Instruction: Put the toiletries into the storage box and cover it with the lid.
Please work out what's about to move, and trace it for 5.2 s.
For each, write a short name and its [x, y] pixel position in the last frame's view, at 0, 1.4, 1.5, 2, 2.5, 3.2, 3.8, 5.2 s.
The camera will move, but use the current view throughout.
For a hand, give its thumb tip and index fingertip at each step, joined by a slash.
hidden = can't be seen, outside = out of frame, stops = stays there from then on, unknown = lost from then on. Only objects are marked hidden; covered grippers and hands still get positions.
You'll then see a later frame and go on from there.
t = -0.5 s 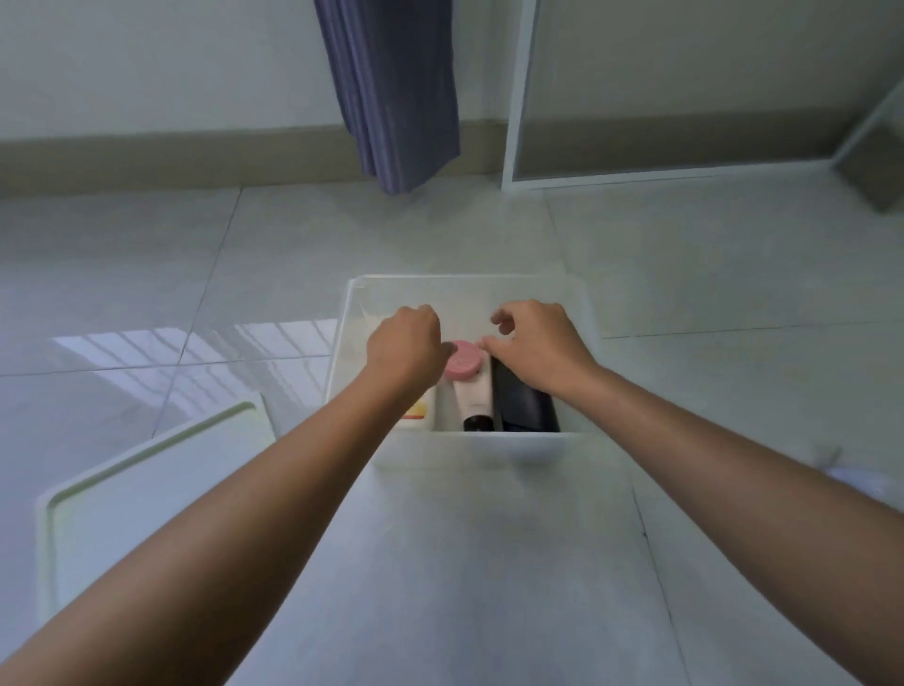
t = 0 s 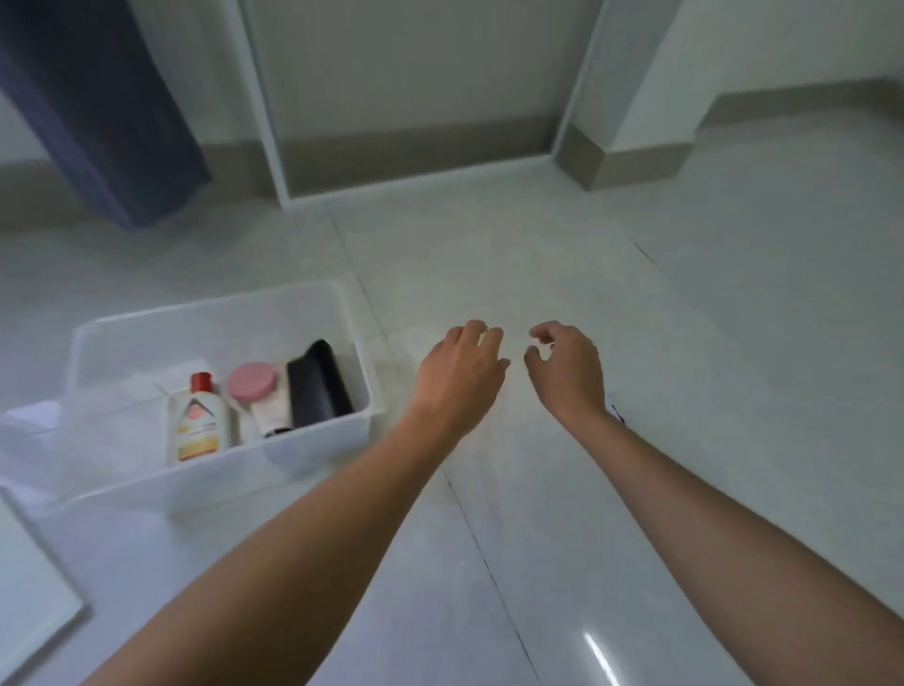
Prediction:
lavender electric shaver with black cord: hidden [215, 383] [192, 402] [138, 419] [156, 429] [159, 427] [161, 426] hidden
white rectangular lid: [25, 591] [25, 591] [25, 591] [25, 591] [25, 591] [25, 591] outside [231, 371]
left hand: [505, 353]/[495, 325] [57, 388]/[62, 347] [54, 390]/[59, 354] [56, 389]/[60, 350] [52, 388]/[59, 351] outside outside [54, 441]/[85, 402]
right hand: [534, 346]/[532, 332] [220, 382]/[234, 372] [204, 404]/[219, 400] [124, 416]/[154, 390] [174, 429]/[159, 426] [3, 409]/[8, 380] outside/[39, 511] [353, 363]/[353, 317]

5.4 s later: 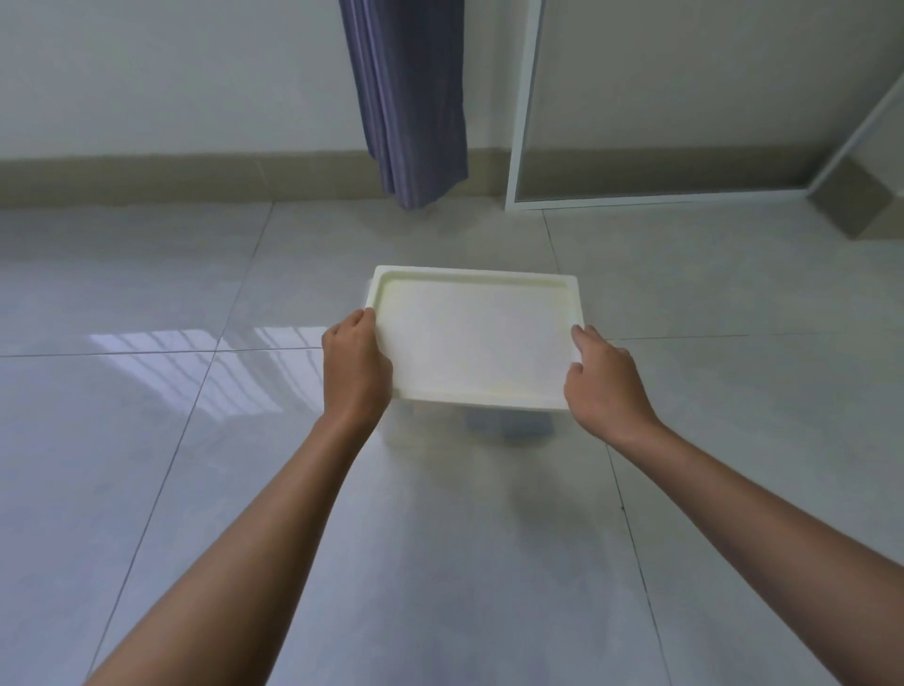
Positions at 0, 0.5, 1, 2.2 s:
white rectangular lid: [477, 337] [473, 334] [471, 333] [480, 199]
clear plastic storage box: [475, 421] [475, 421] [475, 421] [481, 267]
left hand: [350, 358]/[374, 331] [351, 347]/[368, 317] [403, 355]/[382, 320] [443, 251]/[416, 200]
right hand: [592, 367]/[573, 343] [585, 359]/[578, 319] [530, 375]/[559, 337] [529, 218]/[552, 208]

